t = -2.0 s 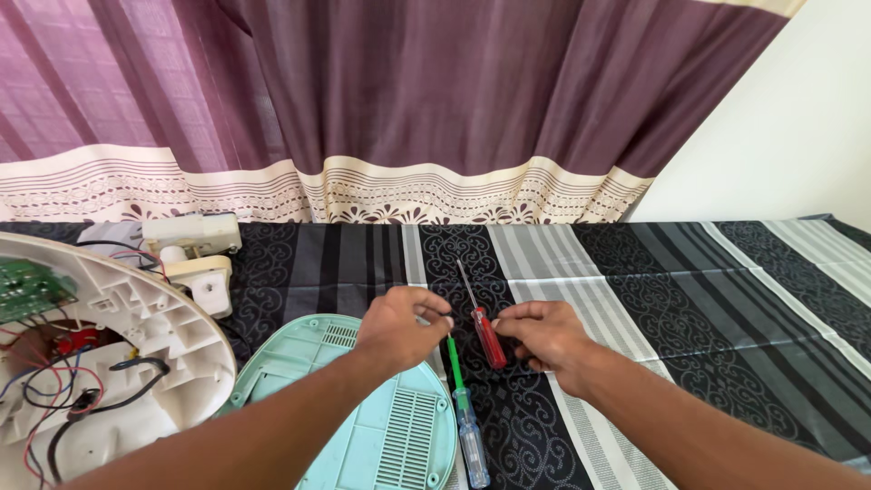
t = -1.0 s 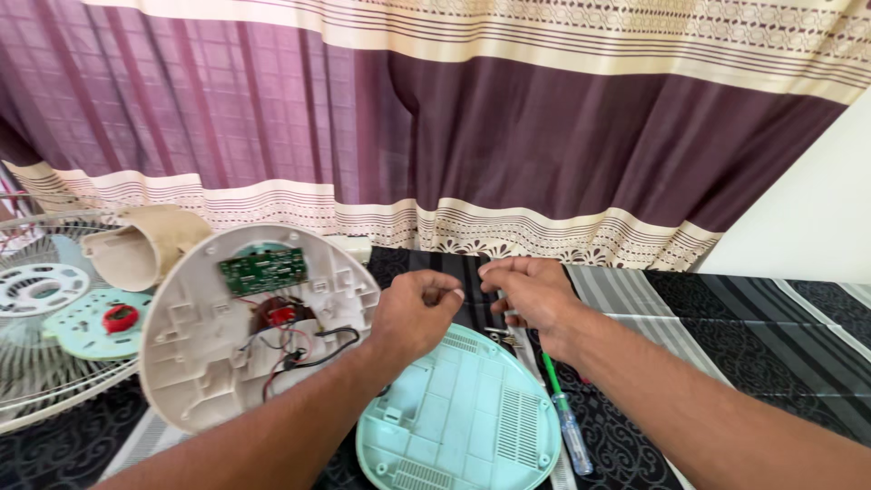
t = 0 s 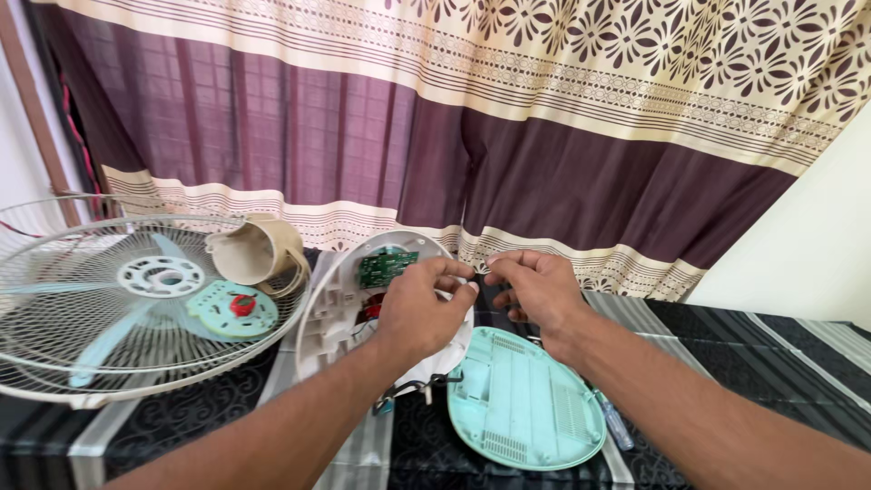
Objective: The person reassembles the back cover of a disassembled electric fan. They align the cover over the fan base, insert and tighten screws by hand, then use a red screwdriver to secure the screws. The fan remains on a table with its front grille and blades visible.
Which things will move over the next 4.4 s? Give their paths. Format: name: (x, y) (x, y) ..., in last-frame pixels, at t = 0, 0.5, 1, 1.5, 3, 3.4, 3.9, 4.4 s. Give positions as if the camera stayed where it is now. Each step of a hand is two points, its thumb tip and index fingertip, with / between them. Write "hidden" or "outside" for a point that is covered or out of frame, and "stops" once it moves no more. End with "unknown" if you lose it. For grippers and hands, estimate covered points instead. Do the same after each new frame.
left hand: (473, 289)/(467, 276) (398, 333)/(396, 315) (382, 334)/(379, 314) (430, 339)/(423, 326) (465, 398)/(458, 407) (457, 401)/(447, 415) (469, 426)/(471, 430) (487, 437)/(487, 435)
right hand: (494, 267)/(488, 270) (432, 299)/(431, 305) (425, 308)/(423, 313) (475, 327)/(473, 332) (649, 388)/(612, 412) (643, 400)/(612, 432) (621, 422)/(613, 442) (626, 410)/(616, 434)

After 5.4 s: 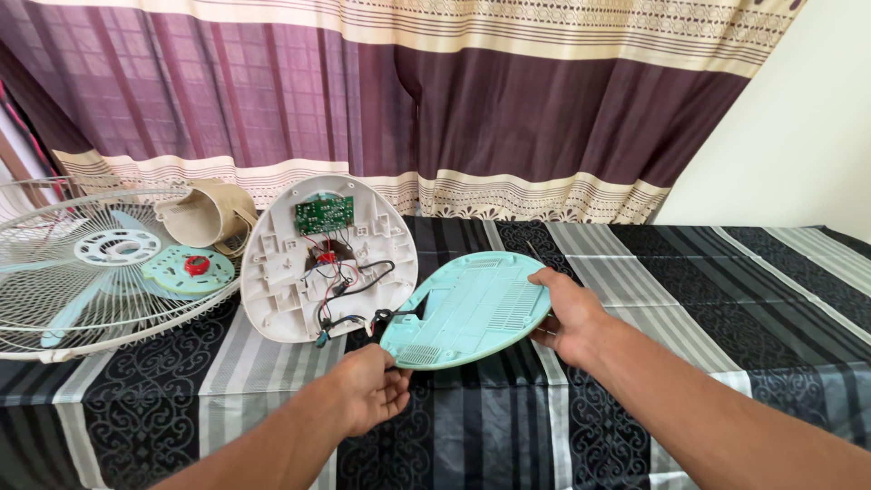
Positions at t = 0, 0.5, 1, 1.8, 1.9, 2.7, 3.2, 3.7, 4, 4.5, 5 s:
mint green base cover: (465, 310) (423, 302) (386, 283) (356, 261) (352, 259) (340, 260) (343, 265) (344, 264) (339, 269) (344, 265) (358, 267)
black power cord: (343, 294) (343, 294) (343, 294) (343, 294) (343, 294) (343, 294) (343, 294) (343, 294) (343, 294) (343, 294) (330, 340)
left hand: (395, 361)/(404, 363) (358, 344)/(367, 350) (326, 349)/(323, 344) (276, 310)/(263, 314) (272, 303)/(255, 305) (252, 300)/(236, 298) (260, 301)/(246, 296) (275, 319)/(250, 314) (274, 321)/(254, 328) (277, 307)/(268, 326) (309, 329)/(281, 323)
right hand: (533, 278)/(527, 283) (460, 244)/(462, 256) (425, 210)/(434, 225) (381, 199)/(392, 192) (375, 197)/(385, 190) (357, 195)/(368, 190) (365, 205)/(376, 194) (340, 345)/(326, 309) (335, 357)/(315, 322) (378, 340)/(387, 333) (355, 356)/(363, 343)

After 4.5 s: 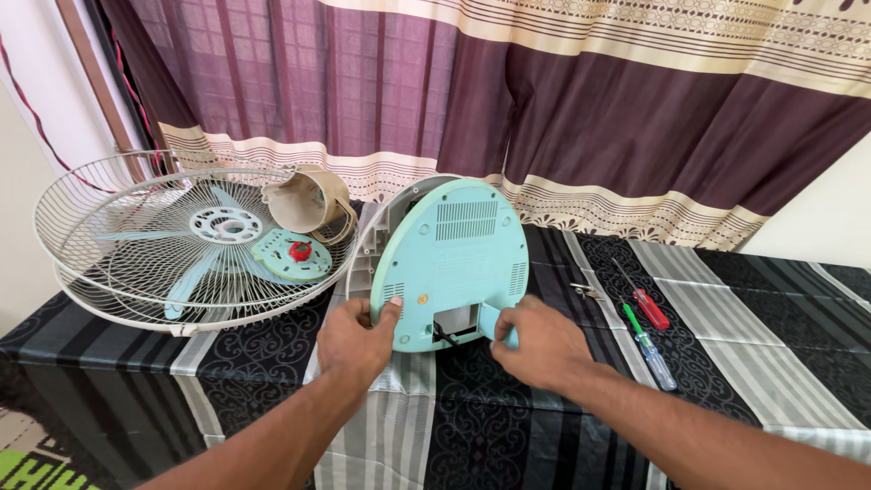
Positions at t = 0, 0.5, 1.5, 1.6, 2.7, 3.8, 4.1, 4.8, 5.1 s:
mint green base cover: (453, 264) (463, 267) (452, 240) (455, 240) (455, 235) (455, 229) (454, 231) (460, 229) (464, 226)
black power cord: (452, 335) (453, 343) (464, 306) (470, 305) (488, 292) (485, 327) stops
left hand: (400, 302)/(384, 318) (426, 327)/(394, 316) (427, 302)/(416, 308) (429, 303)/(421, 310) (477, 313)/(457, 324) (474, 313)/(450, 312) (471, 316)/(459, 313) (453, 312)/(433, 311) (453, 304)/(427, 304)
right hand: (495, 346)/(502, 340) (467, 358)/(472, 346) (477, 328)/(477, 330) (477, 329)/(473, 335) (490, 323)/(480, 331) (485, 304)/(480, 316) (484, 303)/(476, 312) stops

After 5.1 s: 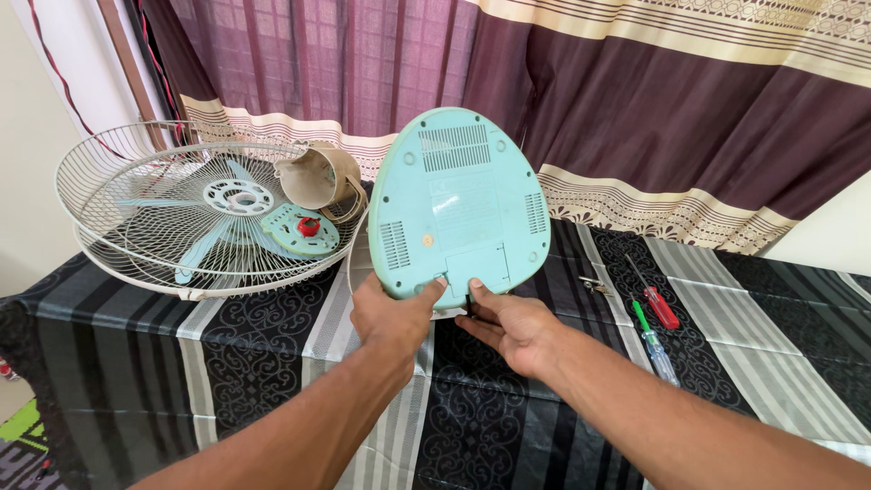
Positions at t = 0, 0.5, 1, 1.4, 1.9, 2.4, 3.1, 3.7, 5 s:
mint green base cover: (460, 208) (462, 210) (455, 219) (452, 223) (451, 221) (440, 234) (444, 241) (439, 241) (441, 177)
white fan base with circuit board: (361, 259) (361, 259) (361, 259) (361, 259) (361, 259) (361, 259) hidden hidden (471, 260)
black power cord: (470, 305) (470, 306) (463, 313) (445, 323) (445, 323) (445, 323) (445, 323) (445, 323) (453, 262)
left hand: (443, 286)/(417, 284) (442, 285)/(410, 276) (409, 262)/(387, 250) (395, 264)/(383, 246) (389, 275)/(369, 258) (370, 279)/(346, 262) (371, 284)/(352, 267) (363, 278)/(346, 258) (350, 191)/(347, 181)
right hand: (472, 284)/(468, 294) (473, 286)/(468, 294) (472, 293)/(469, 302) (509, 276)/(520, 275) (516, 255)/(538, 227) (509, 251)/(520, 240) (512, 259)/(521, 250) (511, 259)/(518, 256) (530, 180)/(519, 167)

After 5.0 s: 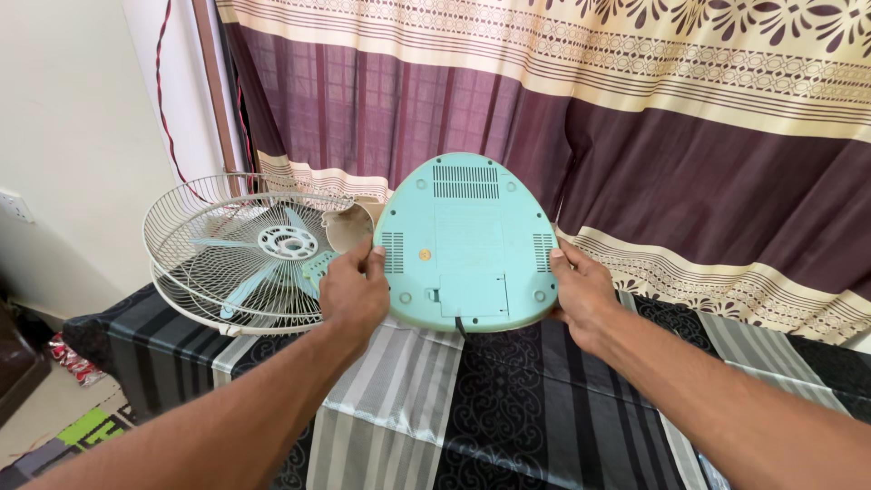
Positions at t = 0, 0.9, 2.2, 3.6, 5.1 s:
mint green base cover: (465, 242) (470, 216) (472, 222) (472, 220) (472, 251)
white fan base with circuit board: (465, 328) (465, 291) (466, 295) (464, 293) (470, 340)
black power cord: (460, 327) (463, 286) (465, 289) (463, 288) (460, 337)
left hand: (379, 250)/(380, 241) (379, 207)/(376, 207) (381, 208)/(377, 206) (378, 207)/(380, 211) (389, 232)/(381, 253)
right hand: (553, 250)/(547, 237) (556, 219)/(548, 212) (555, 226)/(554, 222) (531, 259)/(538, 224) (547, 223)/(531, 242)

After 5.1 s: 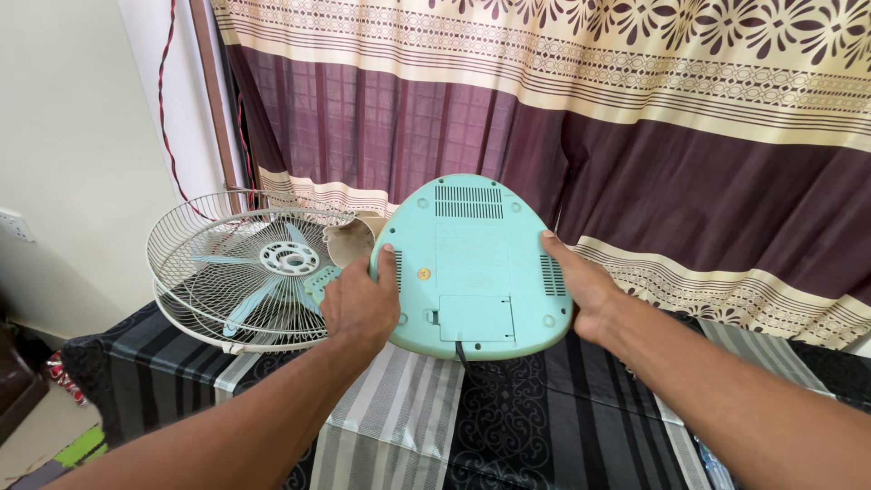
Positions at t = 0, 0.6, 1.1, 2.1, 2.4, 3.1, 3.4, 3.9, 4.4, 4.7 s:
mint green base cover: (471, 265) (466, 275) (468, 282) (482, 299) (482, 305) (478, 324) stops
black power cord: (461, 354) (455, 370) (455, 380) (462, 396) (461, 397) hidden hidden hidden hidden hidden
left hand: (389, 249)/(381, 269) (384, 240)/(369, 274) (398, 245)/(381, 286) (419, 265)/(396, 304) (421, 276)/(399, 308) (420, 309)/(397, 331) (418, 314)/(399, 325) (420, 313)/(396, 334) (421, 314)/(400, 330) (420, 313)/(402, 323)
right hand: (545, 236)/(530, 255) (542, 242)/(524, 265) (545, 245)/(526, 267) (565, 242)/(550, 290) (566, 252)/(554, 297) (562, 271)/(556, 307) (564, 277)/(555, 308) (569, 279)/(557, 313) (572, 279)/(562, 303) (571, 279)/(564, 299)

